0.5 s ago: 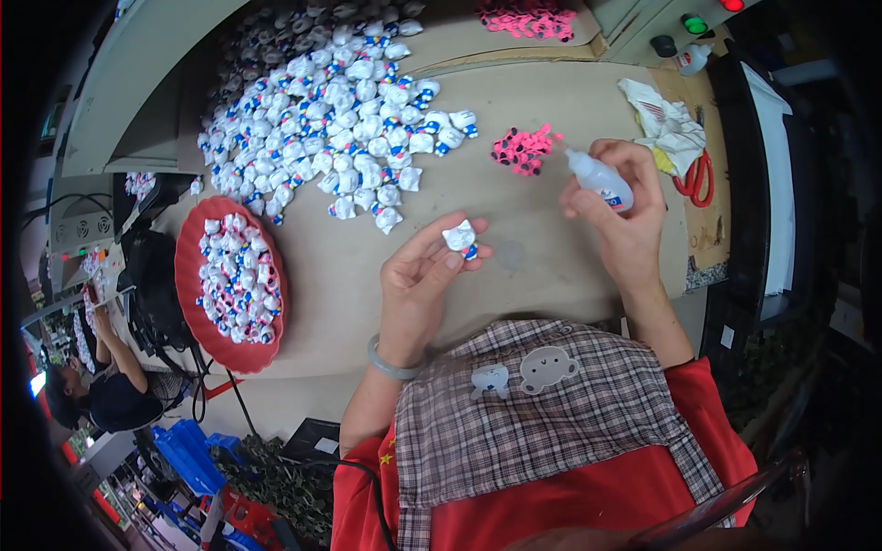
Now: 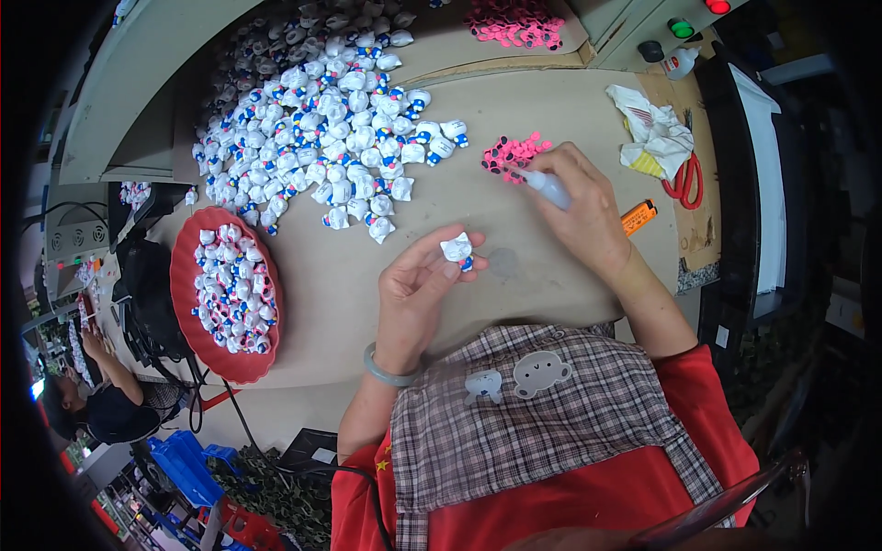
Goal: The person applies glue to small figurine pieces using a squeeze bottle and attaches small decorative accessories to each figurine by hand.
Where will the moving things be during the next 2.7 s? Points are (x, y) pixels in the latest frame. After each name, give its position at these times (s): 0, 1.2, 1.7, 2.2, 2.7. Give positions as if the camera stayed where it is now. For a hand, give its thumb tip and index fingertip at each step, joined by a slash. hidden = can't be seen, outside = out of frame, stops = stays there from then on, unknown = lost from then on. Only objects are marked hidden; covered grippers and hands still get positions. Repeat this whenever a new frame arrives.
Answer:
translucent glue squeeze bottle: (546, 186) (547, 202) (553, 195) (534, 238) (522, 240)
white and blue figurine: hidden (441, 253) (448, 253) (470, 255) (477, 260)
tiny pink sunglasses: hidden hidden (519, 196) (486, 264) (483, 267)
right hand: (543, 187)/(544, 168) (542, 208)/(535, 187) (535, 201)/(539, 185) (506, 261)/(507, 253) (493, 268)/(499, 259)

